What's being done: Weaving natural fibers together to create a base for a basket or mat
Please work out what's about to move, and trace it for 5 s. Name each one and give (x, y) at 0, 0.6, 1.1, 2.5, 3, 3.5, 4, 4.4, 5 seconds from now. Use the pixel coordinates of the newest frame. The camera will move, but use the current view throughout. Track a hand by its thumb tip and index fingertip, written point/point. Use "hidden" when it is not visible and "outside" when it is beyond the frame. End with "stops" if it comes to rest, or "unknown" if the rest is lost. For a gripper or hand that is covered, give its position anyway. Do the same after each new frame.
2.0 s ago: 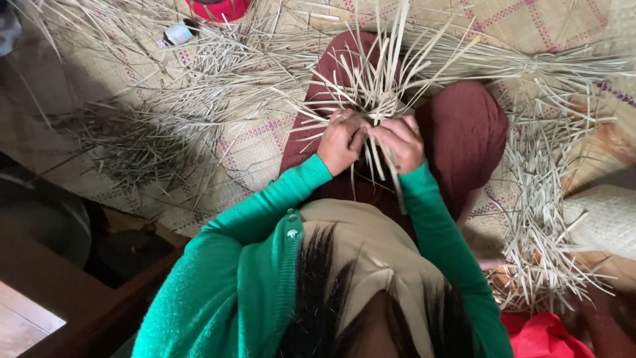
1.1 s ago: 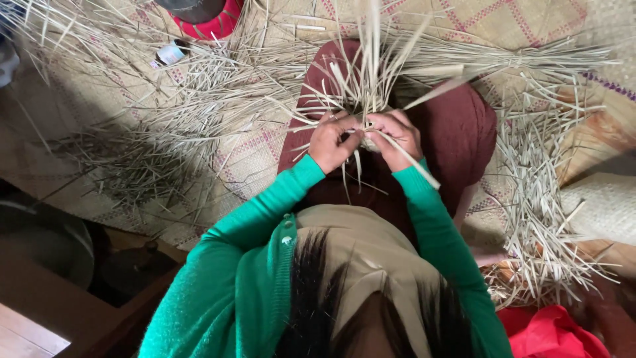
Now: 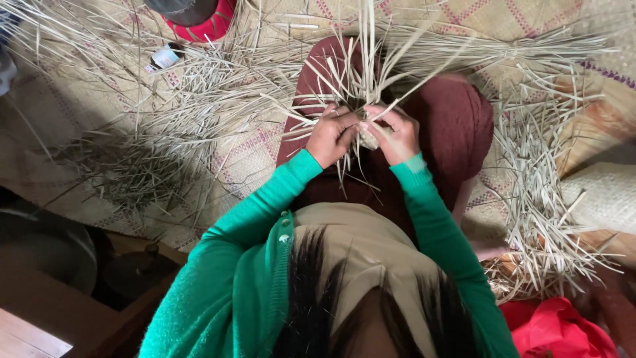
partly woven straw basket: (364, 115) (357, 113) (360, 117) (336, 97) (335, 100) (339, 100) (338, 92) stops
left hand: (360, 127)/(359, 130) (349, 121)/(345, 132) (359, 134)/(347, 133) (332, 111)/(329, 113) (330, 115)/(329, 112) (331, 115)/(330, 114) (329, 106)/(322, 107) (314, 108)/(317, 101) (313, 110)/(316, 104)
right hand: (363, 126)/(365, 111) (356, 133)/(352, 135) (360, 113)/(359, 111) (332, 114)/(332, 103) (338, 118)/(336, 110) (339, 119)/(336, 112) (336, 118)/(330, 111) (337, 118)/(327, 110) (341, 115)/(332, 106)

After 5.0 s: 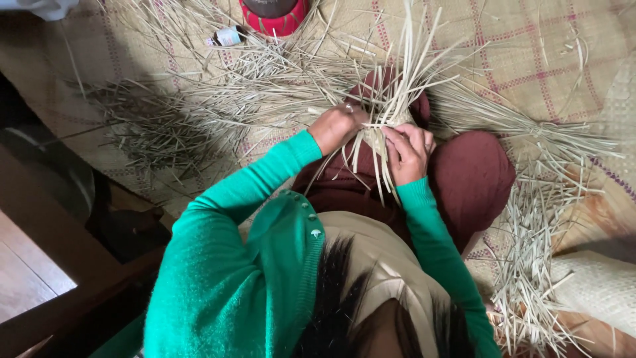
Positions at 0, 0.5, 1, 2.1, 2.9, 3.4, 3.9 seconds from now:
partly woven straw basket: (388, 117) (388, 118) (385, 116) (393, 126) stops
left hand: (359, 126)/(364, 122) (363, 135)/(365, 131) (363, 135)/(367, 134) (371, 135)/(374, 134) (380, 138)/(379, 133) (378, 139)/(381, 140) (374, 137)/(375, 137)
right hand: (385, 138)/(381, 128) (383, 140)/(380, 130) (371, 136)/(370, 127) (376, 146)/(373, 144) (384, 137)/(393, 124) (382, 142)/(391, 134) (388, 144)/(382, 140)

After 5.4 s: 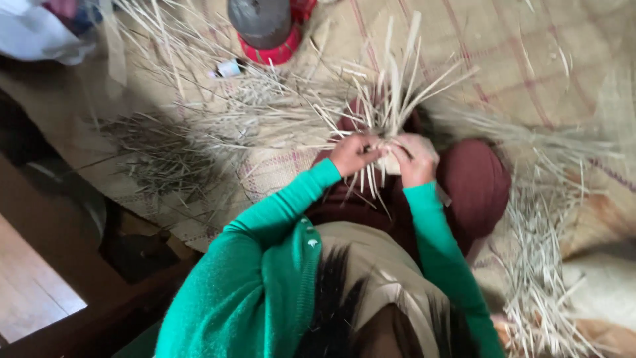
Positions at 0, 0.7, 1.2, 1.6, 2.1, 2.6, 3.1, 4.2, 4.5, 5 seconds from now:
partly woven straw basket: (388, 137) (393, 142) (390, 136) (391, 139) (386, 140) (385, 141) (389, 140) (393, 140) (398, 143) (399, 145)
left hand: (381, 154)/(381, 149) (385, 145)/(382, 150) (388, 151)/(385, 144) (383, 145)/(381, 142) (363, 150)/(367, 143) (360, 149)/(362, 140) (364, 146)/(372, 140) (378, 151)/(379, 146) (383, 152)/(384, 150) (384, 157)/(381, 157)
right hand: (387, 145)/(393, 139) (395, 153)/(399, 146) (389, 151)/(388, 137) (391, 154)/(393, 149) (379, 154)/(403, 141) (374, 153)/(390, 144) (382, 152)/(393, 143) (385, 155)/(387, 149) (390, 155)/(392, 153) (387, 161)/(385, 159)

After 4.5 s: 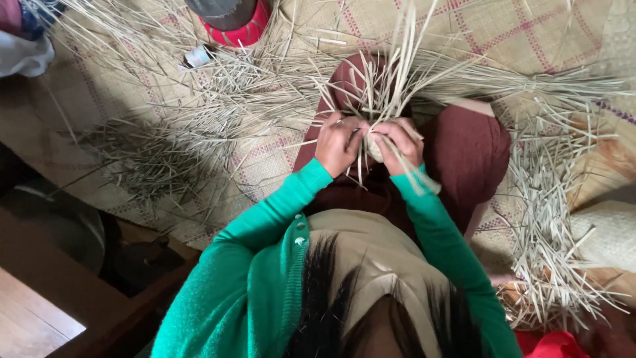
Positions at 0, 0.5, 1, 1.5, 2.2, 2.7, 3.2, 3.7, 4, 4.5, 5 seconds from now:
partly woven straw basket: (380, 119) (381, 122) (385, 126) (382, 131) (383, 127) (385, 131) (383, 131) (384, 130) (382, 129) (381, 128) (388, 131)
left hand: (366, 131)/(366, 128) (368, 136)/(365, 136) (360, 139)/(365, 139) (370, 142)/(367, 141) (368, 136)/(370, 140) (372, 137)/(375, 138) (371, 133)/(371, 136) (379, 135)/(378, 133) (376, 133)/(376, 133) (383, 141)/(375, 144) (386, 144)/(382, 129)
right hand: (372, 133)/(374, 131) (370, 141)/(368, 139) (370, 151)/(365, 146) (375, 121)/(381, 118) (381, 147)/(372, 140) (381, 137)/(385, 125) (379, 141)/(374, 143) (390, 126)/(390, 122) (384, 140)/(386, 139) (392, 137)/(383, 133) (395, 135)/(391, 132)

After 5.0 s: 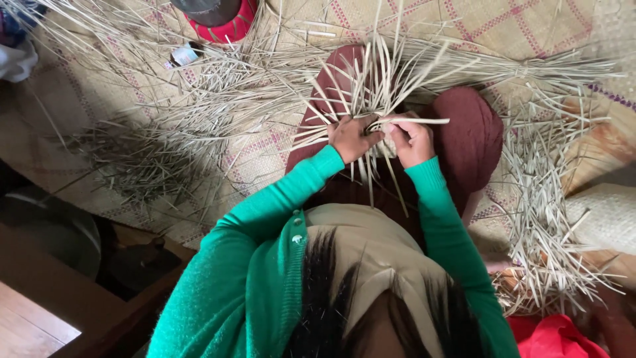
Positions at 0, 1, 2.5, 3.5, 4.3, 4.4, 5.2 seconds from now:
left hand: (380, 136)/(375, 121) (379, 129)/(365, 111) (372, 129)/(358, 122) (346, 130)/(352, 123) (347, 134)/(350, 131) (343, 133)/(345, 130) (363, 118)/(367, 117)
right hand: (388, 127)/(384, 124) (385, 131)/(387, 127) (364, 135)/(400, 95) (364, 136)/(408, 96) (366, 136)/(423, 93) (369, 138)/(429, 97) (397, 124)/(402, 112)

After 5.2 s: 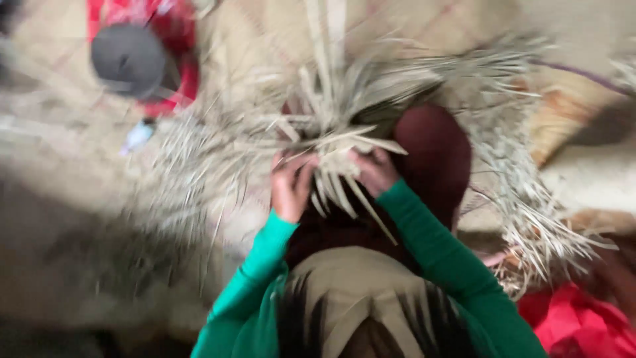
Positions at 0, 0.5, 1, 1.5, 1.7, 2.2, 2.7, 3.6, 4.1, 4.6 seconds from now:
partly woven straw basket: (336, 151) (349, 144) (363, 146) (399, 159) (419, 181) (381, 162) (337, 149) (316, 153) (326, 151) (324, 155)
left hand: (316, 161)/(319, 159) (331, 158)/(331, 157) (342, 152)/(343, 152) (377, 173)/(381, 166) (386, 184)/(393, 175) (376, 169)/(375, 171) (334, 161)/(337, 163) (301, 170)/(299, 172) (314, 167)/(314, 169) (317, 168)/(318, 166)
right hand: (354, 152)/(357, 138) (512, 154)/(505, 159) (635, 126)/(625, 148) (466, 160)/(466, 152) (490, 196)/(480, 176) (394, 183)/(394, 176) (342, 156)/(341, 149) (303, 188)/(301, 189) (323, 176)/(323, 175) (332, 159)/(325, 156)

